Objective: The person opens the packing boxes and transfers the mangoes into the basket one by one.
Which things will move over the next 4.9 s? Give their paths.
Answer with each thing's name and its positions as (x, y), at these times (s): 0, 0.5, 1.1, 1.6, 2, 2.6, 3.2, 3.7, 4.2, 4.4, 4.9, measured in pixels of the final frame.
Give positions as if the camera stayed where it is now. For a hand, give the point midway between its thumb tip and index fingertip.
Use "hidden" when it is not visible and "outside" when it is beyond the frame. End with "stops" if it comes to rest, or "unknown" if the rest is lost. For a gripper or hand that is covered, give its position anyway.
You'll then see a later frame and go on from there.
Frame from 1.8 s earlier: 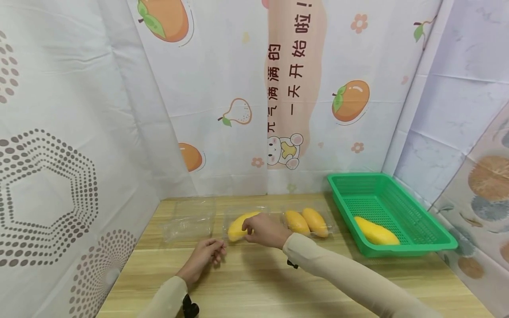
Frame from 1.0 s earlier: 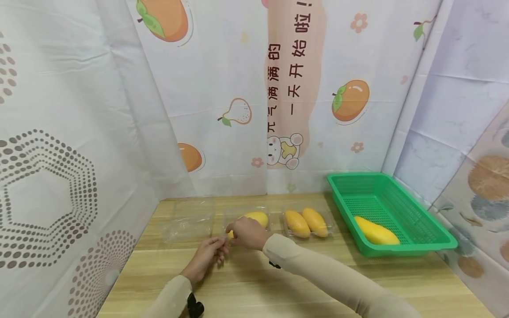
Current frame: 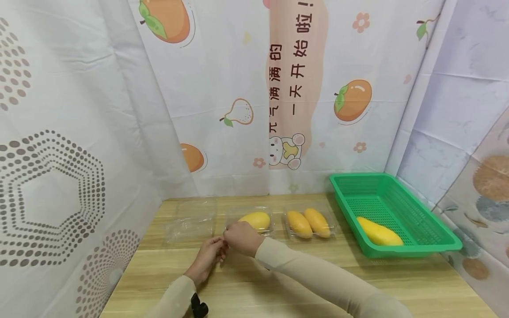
right hand: (228, 243) (227, 242) (228, 240) (228, 238) (228, 238) (243, 236) (261, 233) (261, 229) (265, 207) (267, 200) (268, 191)

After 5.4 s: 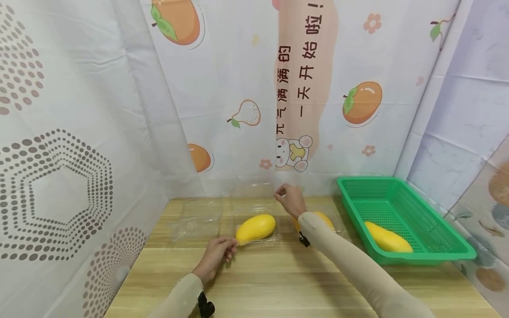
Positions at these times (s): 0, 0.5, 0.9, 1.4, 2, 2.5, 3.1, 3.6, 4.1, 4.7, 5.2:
right hand: (274, 196) (274, 204) (276, 205) (276, 210) (274, 210) (266, 220) (261, 228) (258, 231) (259, 232) (257, 232) (258, 228)

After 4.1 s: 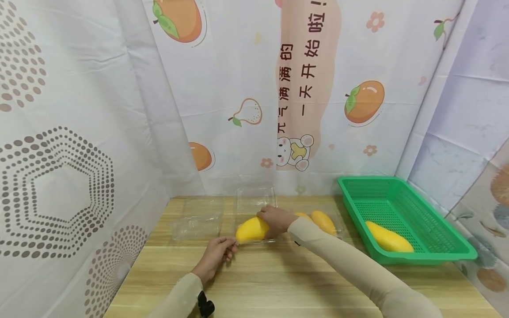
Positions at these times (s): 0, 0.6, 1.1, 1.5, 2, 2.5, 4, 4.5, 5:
large yellow mango: (255, 229) (254, 229) (254, 224) (255, 221) (261, 217) (267, 213) (290, 205) (299, 201) (306, 198)
right hand: (259, 231) (258, 231) (259, 227) (261, 223) (266, 219) (271, 216) (297, 209) (306, 206) (313, 204)

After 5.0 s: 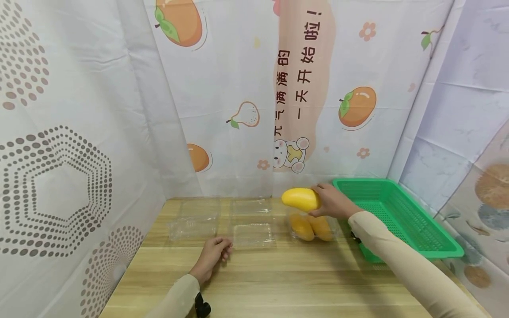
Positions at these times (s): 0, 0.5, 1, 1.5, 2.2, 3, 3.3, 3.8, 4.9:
large yellow mango: (302, 199) (311, 197) (320, 197) (331, 197) (344, 198) (362, 198) (369, 200) (382, 205) (396, 224)
right hand: (309, 205) (318, 204) (327, 202) (338, 202) (351, 205) (369, 207) (377, 211) (390, 219) (406, 236)

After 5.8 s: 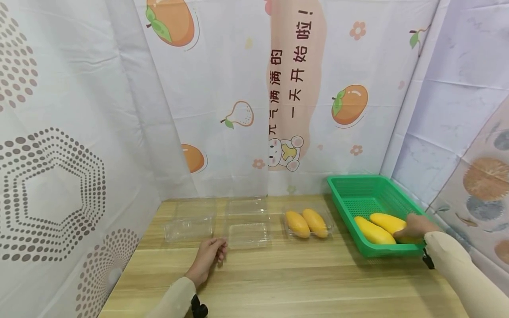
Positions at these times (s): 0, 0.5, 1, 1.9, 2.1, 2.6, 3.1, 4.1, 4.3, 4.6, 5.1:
left hand: (223, 245) (224, 244) (224, 244) (237, 249) (245, 251) (261, 251) (276, 248) (291, 243) stops
right hand: (403, 235) (402, 239) (394, 224) (336, 217) (328, 219) (312, 226) (297, 235) (293, 233) (293, 233) (293, 233) (291, 238)

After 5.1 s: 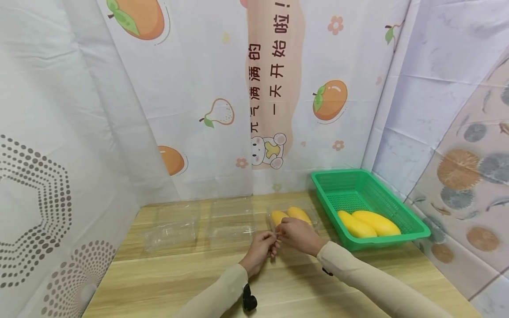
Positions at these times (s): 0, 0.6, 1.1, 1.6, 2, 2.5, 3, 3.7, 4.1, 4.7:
clear plastic clamshell box: (292, 222) (292, 222) (292, 222) (291, 221) (291, 222) (290, 222) (288, 221) (289, 216) (289, 210) (289, 209)
right hand: (276, 238) (278, 237) (278, 237) (278, 232) (277, 235) (289, 228) (290, 221) (291, 190) (300, 180) (307, 193)

